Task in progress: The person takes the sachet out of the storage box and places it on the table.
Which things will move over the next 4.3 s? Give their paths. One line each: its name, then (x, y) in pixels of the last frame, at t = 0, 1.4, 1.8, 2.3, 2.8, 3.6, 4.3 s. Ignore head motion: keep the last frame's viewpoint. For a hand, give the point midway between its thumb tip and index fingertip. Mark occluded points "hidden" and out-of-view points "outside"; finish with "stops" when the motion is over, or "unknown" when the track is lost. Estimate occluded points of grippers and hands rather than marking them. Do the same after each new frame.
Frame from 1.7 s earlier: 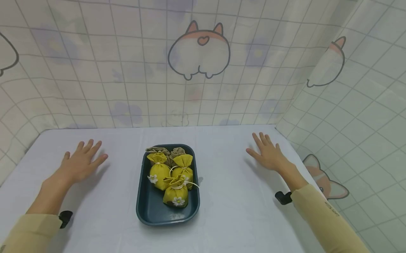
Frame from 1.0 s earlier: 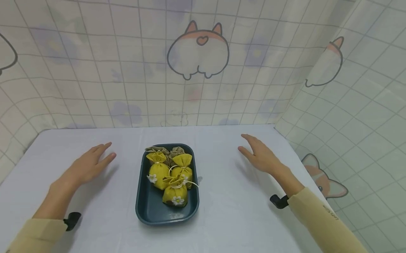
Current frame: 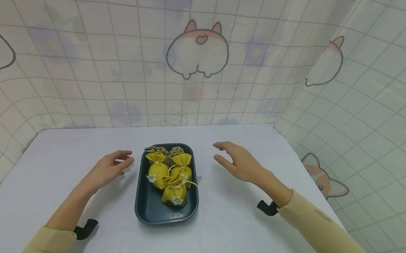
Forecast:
yellow sachet with white flower: (174, 193) (174, 193) (174, 193) (173, 194) (173, 194) (180, 185) (190, 167)
left hand: (136, 155) (145, 163) stops
right hand: (213, 151) (178, 176) (177, 182) (176, 185) (176, 183) (183, 172) (196, 155)

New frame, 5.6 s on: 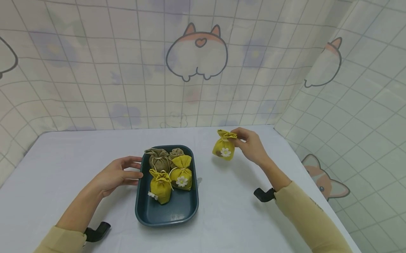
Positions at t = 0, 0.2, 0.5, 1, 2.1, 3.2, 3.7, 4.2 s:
right hand: (228, 137) (230, 137) (232, 138) (231, 142) (213, 140) (187, 160) (183, 166) (180, 171)

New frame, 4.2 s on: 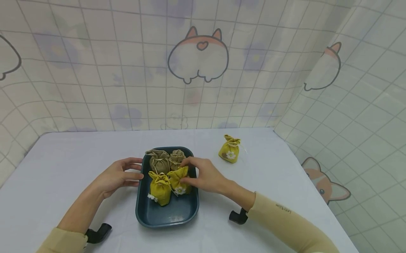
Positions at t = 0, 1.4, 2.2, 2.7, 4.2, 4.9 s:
yellow sachet with white flower: (180, 181) (183, 174) (201, 161) (214, 158) (226, 162) (226, 162)
right hand: (181, 173) (184, 163) (204, 150) (217, 147) (228, 149) (222, 146)

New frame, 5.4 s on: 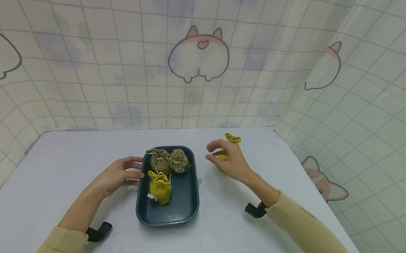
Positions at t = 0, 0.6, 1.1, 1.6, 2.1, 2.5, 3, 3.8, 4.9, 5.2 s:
yellow sachet with white flower: (160, 189) (160, 189) (160, 189) (159, 189) (159, 190) (162, 187) (170, 181) (197, 168) (224, 169) (223, 173)
right hand: (206, 152) (181, 171) (165, 178) (160, 180) (162, 178) (167, 175) (176, 168) (202, 156) (228, 158) (227, 160)

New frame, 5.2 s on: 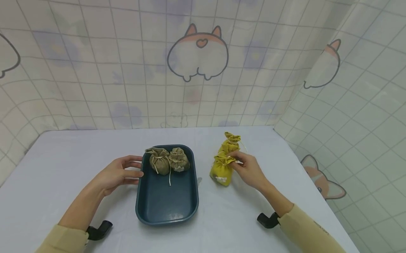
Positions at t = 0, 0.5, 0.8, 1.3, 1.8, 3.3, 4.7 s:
brown burlap sachet: (179, 160) (179, 160) (179, 160) (179, 160) (179, 160) (178, 158) (199, 158)
right hand: (226, 158) (229, 154) (220, 148) (196, 153) (184, 155) (176, 152) (199, 152)

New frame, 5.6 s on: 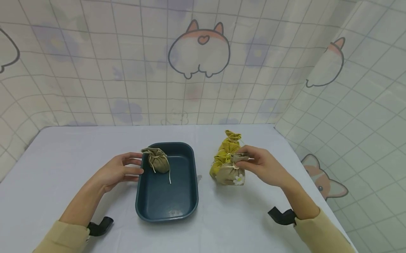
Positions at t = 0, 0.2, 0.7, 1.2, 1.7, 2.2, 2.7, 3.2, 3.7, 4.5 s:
brown burlap sachet: (231, 172) (239, 171) (243, 169) (242, 168) stops
right hand: (234, 161) (240, 161) (241, 160) (240, 157) (240, 148) (224, 148) (204, 151) (182, 148) (168, 150) (156, 153)

